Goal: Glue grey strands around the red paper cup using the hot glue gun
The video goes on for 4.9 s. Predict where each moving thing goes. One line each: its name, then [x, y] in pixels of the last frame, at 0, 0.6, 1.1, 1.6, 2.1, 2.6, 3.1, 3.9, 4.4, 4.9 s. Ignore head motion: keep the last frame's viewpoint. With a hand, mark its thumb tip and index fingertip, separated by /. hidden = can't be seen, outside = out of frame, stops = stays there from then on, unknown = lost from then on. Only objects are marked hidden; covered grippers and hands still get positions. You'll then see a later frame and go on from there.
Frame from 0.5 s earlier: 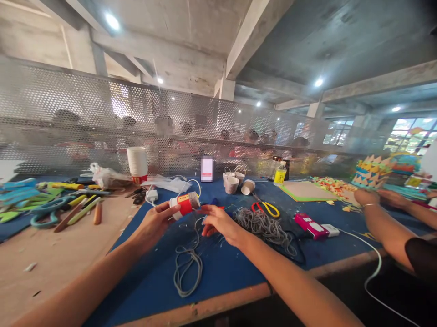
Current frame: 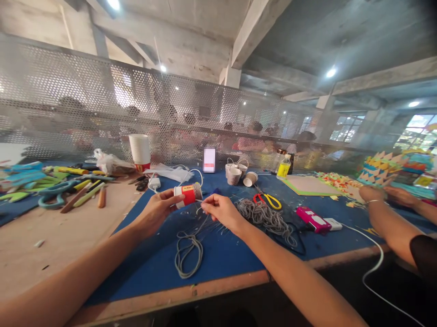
red and white paper cup: [188, 194] [193, 205] [194, 209] [194, 209] [195, 210] [195, 211] [195, 214] [194, 218] [195, 215] [194, 204]
left hand: [186, 195]/[188, 191] [193, 203]/[198, 198] [194, 206]/[199, 201] [194, 206]/[198, 201] [194, 209]/[199, 202] [194, 211]/[199, 205] [195, 215]/[200, 209] [194, 218]/[201, 210] [193, 214]/[200, 208] [190, 204]/[195, 198]
right hand: [201, 205]/[203, 206] [206, 197]/[205, 199] [204, 197]/[205, 200] [206, 197]/[206, 199] [206, 197]/[207, 201] [206, 199]/[207, 203] [204, 204]/[207, 205] [204, 208]/[208, 209] [204, 203]/[207, 205] [210, 191]/[205, 195]

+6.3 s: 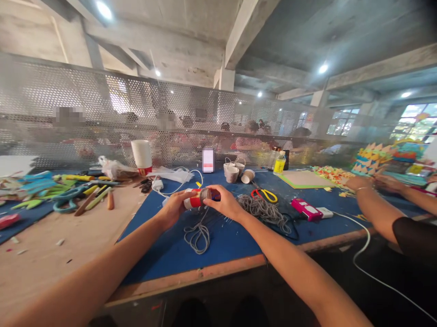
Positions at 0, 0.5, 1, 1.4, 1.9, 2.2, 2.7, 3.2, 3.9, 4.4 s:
red and white paper cup: [196, 199] [195, 198] [197, 197] [196, 197] [197, 199] [196, 199] [190, 192] [190, 191] stops
blue hot glue gun: [215, 193] [215, 193] [215, 193] [215, 193] [215, 193] [215, 193] [215, 193] [218, 196] [223, 181] [214, 176]
left hand: [198, 192]/[202, 192] [198, 192]/[199, 192] [195, 190]/[197, 190] [194, 191]/[198, 191] [196, 192]/[197, 195] [195, 192]/[196, 194] [189, 186]/[188, 190] [189, 187]/[188, 190] [190, 189]/[189, 187] [188, 187]/[187, 186]
right hand: [204, 202]/[206, 189] [203, 201]/[205, 189] [205, 200]/[207, 188] [213, 190]/[209, 189] [213, 190]/[212, 191] [214, 192]/[213, 192] [213, 192]/[214, 196] [222, 202]/[225, 198] [219, 185]/[222, 181] [206, 181]/[207, 183]

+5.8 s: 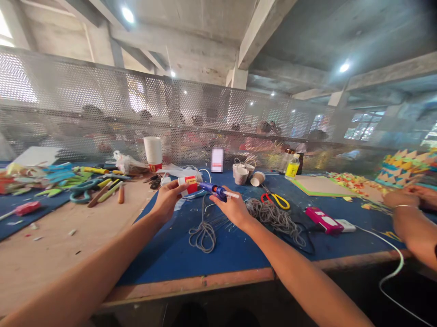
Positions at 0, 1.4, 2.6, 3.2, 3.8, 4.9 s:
blue hot glue gun: [218, 192] [217, 192] [217, 193] [217, 193] [217, 193] [226, 183]
right hand: [211, 197]/[216, 197] [211, 197]/[219, 197] [211, 198]/[219, 197] [212, 199]/[220, 197] [211, 199]/[220, 197] [227, 192]/[230, 183]

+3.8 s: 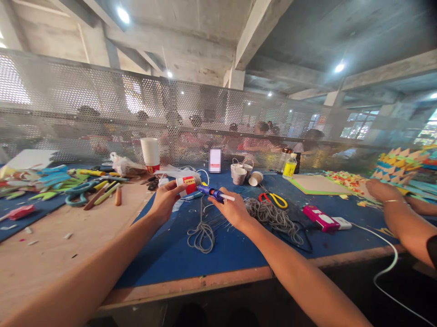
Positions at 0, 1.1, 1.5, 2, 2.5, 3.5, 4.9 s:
red and white paper cup: [188, 184] [188, 185] [193, 187] [196, 189] [194, 187] [201, 195] [207, 202]
blue hot glue gun: [215, 193] [224, 184] [222, 192] [221, 195] [218, 195] [218, 195] hidden
left hand: [190, 185]/[189, 180] [188, 183]/[187, 181] [191, 186]/[191, 183] [195, 190]/[196, 184] [193, 186]/[193, 183] [202, 195]/[203, 190] [206, 202]/[208, 198]
right hand: [210, 199]/[218, 197] [225, 192]/[228, 184] [226, 200]/[227, 190] [225, 199]/[227, 192] [207, 199]/[206, 198] [216, 187]/[214, 189] [218, 186]/[217, 190]

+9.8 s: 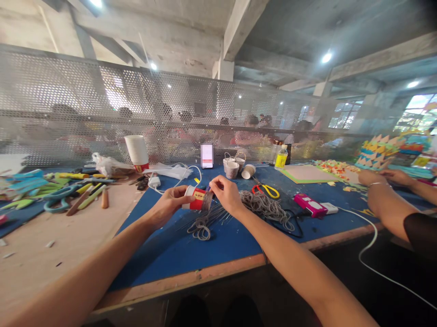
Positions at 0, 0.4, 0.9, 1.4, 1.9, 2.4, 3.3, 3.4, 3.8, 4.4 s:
red and white paper cup: [197, 199] [197, 199] [196, 199] [197, 199] [197, 199] [197, 194] [187, 184] stops
blue hot glue gun: hidden hidden hidden hidden hidden [214, 189] [214, 189] [214, 189] [213, 188] [224, 171]
left hand: [197, 198]/[198, 195] [197, 199]/[199, 195] [197, 198]/[198, 196] [197, 198]/[198, 196] [197, 198]/[198, 196] [195, 195]/[198, 190] [184, 183]/[187, 184] stops
right hand: [211, 183]/[211, 188] [211, 183]/[211, 188] [211, 182]/[211, 188] [211, 183]/[211, 188] [211, 183]/[211, 188] [212, 179]/[210, 181] [218, 181]/[217, 181] [221, 188]/[220, 188] [219, 193]/[221, 190] [219, 176]/[221, 172]

